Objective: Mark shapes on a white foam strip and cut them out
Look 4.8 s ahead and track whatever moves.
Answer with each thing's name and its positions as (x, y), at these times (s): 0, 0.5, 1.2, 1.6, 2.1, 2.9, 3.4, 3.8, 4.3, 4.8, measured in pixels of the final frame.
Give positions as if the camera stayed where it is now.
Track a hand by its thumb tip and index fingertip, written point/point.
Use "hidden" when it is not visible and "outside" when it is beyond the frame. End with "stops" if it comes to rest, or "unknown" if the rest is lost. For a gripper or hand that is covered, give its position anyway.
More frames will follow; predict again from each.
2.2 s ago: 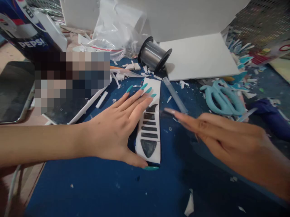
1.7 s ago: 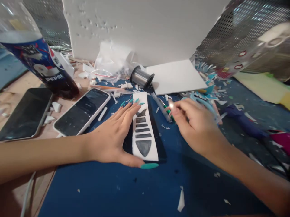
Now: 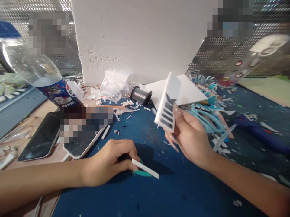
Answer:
small white foam piece with black fish-head shape: (145, 168) (141, 144) (139, 138) (134, 142) (131, 134) (131, 133) (133, 140) (136, 144) (136, 144) (136, 142)
green utility knife: (180, 137) (180, 137) (180, 137) (180, 137) (180, 137) (166, 131) (159, 138) (155, 140) (153, 142) (155, 144)
left hand: (141, 165)/(141, 159) (142, 148)/(140, 137) (143, 157)/(140, 121) (140, 153)/(142, 124) (134, 143)/(134, 124) (135, 146)/(135, 125) (141, 153)/(138, 132) (141, 159)/(139, 131) (140, 164)/(142, 130) (140, 158)/(140, 130)
right hand: (172, 106)/(167, 122) (174, 86)/(173, 107) (139, 135)/(151, 148) (135, 144)/(146, 157) (176, 129)/(181, 130) (170, 136)/(167, 116) (160, 140)/(155, 139) (158, 141)/(160, 148) (158, 142)/(160, 150) (158, 140)/(159, 146)

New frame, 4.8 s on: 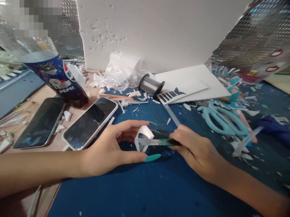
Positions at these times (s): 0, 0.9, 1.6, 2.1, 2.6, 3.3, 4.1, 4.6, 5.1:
small white foam piece with black fish-head shape: (144, 138) (144, 141) (144, 142) (145, 144) (145, 148) (144, 141) (145, 150) stops
green utility knife: (166, 142) (164, 146) (164, 147) (163, 149) (162, 152) (163, 148) (162, 154) stops
left hand: (151, 159)/(150, 126) (149, 163)/(152, 129) (148, 159)/(153, 131) (144, 154)/(153, 131) (139, 151)/(154, 135) (144, 149)/(146, 129) (141, 149)/(156, 139) (142, 148)/(153, 140) (146, 155)/(156, 143)
right hand: (170, 139)/(170, 146) (168, 141)/(168, 149) (169, 141)/(169, 148) (169, 141)/(170, 150) (168, 143)/(169, 153) (170, 142)/(168, 149) (169, 149)/(167, 153) (167, 149)/(167, 154) (168, 146)/(167, 152)

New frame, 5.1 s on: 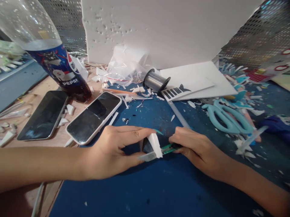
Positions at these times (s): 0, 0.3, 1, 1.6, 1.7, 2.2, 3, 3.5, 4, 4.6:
small white foam piece with black fish-head shape: (152, 145) (152, 143) (153, 148) (154, 152) (155, 154) (153, 149) (155, 156) (156, 157) (157, 148) (155, 146)
green utility knife: (168, 148) (170, 146) (166, 149) (165, 151) (166, 152) (170, 147) (165, 151) (164, 151) (170, 145) (173, 142)
left hand: (153, 150)/(164, 139) (152, 148)/(158, 133) (153, 151)/(161, 139) (152, 156)/(165, 145) (154, 159)/(165, 147) (153, 158)/(166, 142) (153, 158)/(164, 146) (152, 158)/(161, 144) (153, 152)/(156, 137) (153, 149)/(156, 139)
right hand: (173, 143)/(172, 148) (176, 142)/(172, 145) (171, 144)/(172, 149) (170, 143)/(173, 153) (172, 144)/(175, 155) (179, 145)/(173, 146) (172, 146)/(175, 154) (171, 142)/(174, 154) (173, 139)/(175, 148) (179, 138)/(176, 140)

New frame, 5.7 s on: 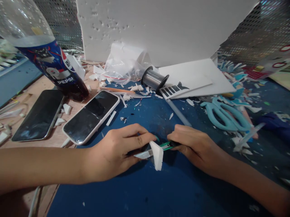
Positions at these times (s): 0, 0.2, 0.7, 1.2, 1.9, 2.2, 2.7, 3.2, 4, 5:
small white foam piece with black fish-head shape: (156, 155) (156, 151) (153, 147) (152, 146) (154, 154) (156, 156) (155, 149) (153, 153) (149, 151) (146, 132)
green utility knife: (166, 146) (168, 143) (170, 141) (173, 140) (169, 144) (166, 145) (169, 140) (167, 142) (169, 139) (170, 133)
left hand: (145, 145)/(159, 143) (149, 147)/(160, 137) (150, 145)/(157, 135) (150, 146)/(158, 135) (141, 140)/(154, 137) (141, 141)/(153, 141) (151, 145)/(156, 135) (147, 146)/(156, 138) (145, 143)/(154, 150) (148, 144)/(151, 114)
right hand: (171, 142)/(170, 146) (171, 139)/(172, 146) (173, 141)/(171, 143) (177, 137)/(173, 140) (174, 141)/(168, 141) (174, 142)/(169, 145) (170, 139)/(170, 147) (172, 139)/(171, 145) (169, 136)/(172, 144) (171, 132)/(172, 139)

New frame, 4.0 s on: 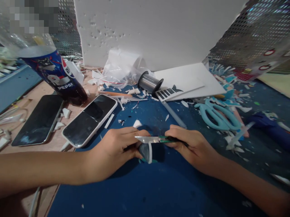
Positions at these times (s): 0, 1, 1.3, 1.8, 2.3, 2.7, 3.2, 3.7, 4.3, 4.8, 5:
small white foam piece with black fish-head shape: (146, 151) (143, 133) (143, 132) (142, 132) (142, 133) (143, 137) (147, 139) (144, 132) (143, 134) (146, 136) (146, 134)
green utility knife: (164, 139) (165, 133) (163, 137) (162, 136) (162, 138) (160, 141) (159, 142) (156, 140) (161, 141) stops
left hand: (142, 144)/(150, 150) (144, 144)/(147, 116) (145, 147)/(150, 118) (145, 146)/(148, 123) (147, 147)/(148, 126) (147, 151)/(149, 130) (146, 152)/(155, 130) (145, 142)/(146, 126) (146, 144)/(149, 133) (140, 142)/(151, 128) (144, 145)/(148, 119)

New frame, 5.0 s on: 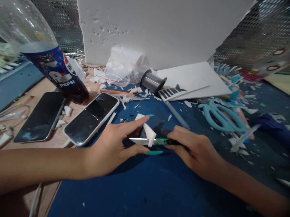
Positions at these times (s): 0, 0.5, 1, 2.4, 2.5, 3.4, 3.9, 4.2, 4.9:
small white foam piece with black fish-head shape: (148, 134) (143, 128) (146, 137) (141, 129) (141, 129) (143, 130) (143, 133) (144, 136) (144, 135)
green utility knife: (161, 142) (167, 136) (162, 140) (163, 141) (162, 140) (160, 140) (159, 140) (156, 141) (160, 138)
left hand: (146, 145)/(151, 119) (142, 134)/(148, 124) (143, 142)/(154, 129) (143, 140)/(145, 128) (143, 141)/(144, 128) (140, 141)/(143, 136) (144, 143)/(144, 139) (146, 143)/(145, 143) (144, 142)/(144, 146)
right hand: (168, 138)/(168, 147) (172, 134)/(170, 140) (169, 137)/(167, 143) (168, 136)/(170, 145) (168, 135)/(170, 146) (167, 137)/(166, 144) (167, 136)/(166, 144) (164, 138)/(162, 145) (166, 137)/(164, 144)

